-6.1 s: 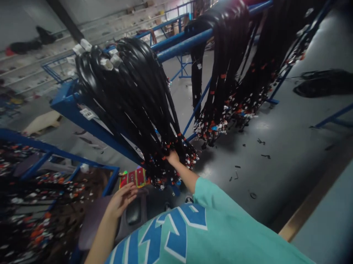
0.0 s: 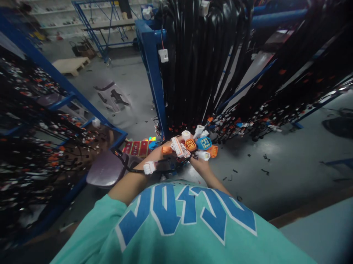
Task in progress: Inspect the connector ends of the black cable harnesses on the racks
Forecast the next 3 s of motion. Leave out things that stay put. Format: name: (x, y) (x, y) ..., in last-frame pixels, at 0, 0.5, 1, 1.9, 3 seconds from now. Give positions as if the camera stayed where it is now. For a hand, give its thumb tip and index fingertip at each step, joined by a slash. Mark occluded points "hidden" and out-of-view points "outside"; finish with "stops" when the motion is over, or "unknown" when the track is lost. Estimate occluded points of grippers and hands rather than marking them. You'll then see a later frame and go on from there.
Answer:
black cable harness with white, orange and blue connectors: hidden (195, 150) (206, 138) (211, 132) (206, 133)

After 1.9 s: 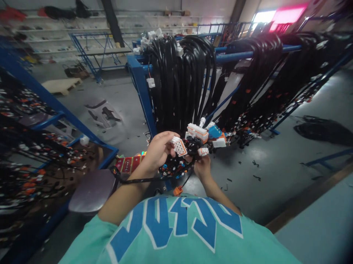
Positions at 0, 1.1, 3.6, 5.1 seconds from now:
black cable harness with white, orange and blue connectors: (195, 143) (191, 144) (195, 160) (206, 157)
left hand: (177, 134)/(178, 137) (176, 136)/(178, 129) (182, 168)/(187, 157) (168, 155)/(168, 148)

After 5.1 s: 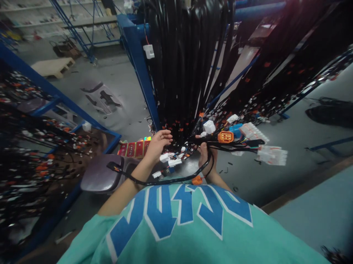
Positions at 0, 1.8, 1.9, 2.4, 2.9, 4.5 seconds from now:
black cable harness with white, orange and blue connectors: (212, 142) (216, 146) (213, 146) (211, 147) (211, 147) (175, 146)
left hand: (171, 141)/(171, 133) (158, 149)/(158, 149) (151, 143)/(156, 142) (159, 147)/(160, 142) (160, 148)/(165, 144) (169, 140)/(168, 138)

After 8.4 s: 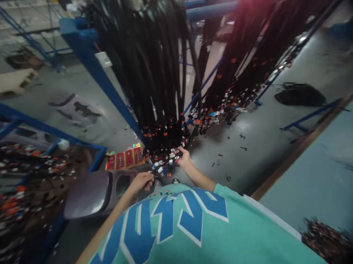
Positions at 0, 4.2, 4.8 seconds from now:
black cable harness with white, orange and blue connectors: (165, 164) (132, 167) (136, 168)
left hand: (155, 176)/(154, 182) (123, 160)/(121, 158) (118, 165)/(115, 163)
right hand: (178, 147)/(179, 149) (154, 175)/(153, 168) (174, 171)/(172, 167)

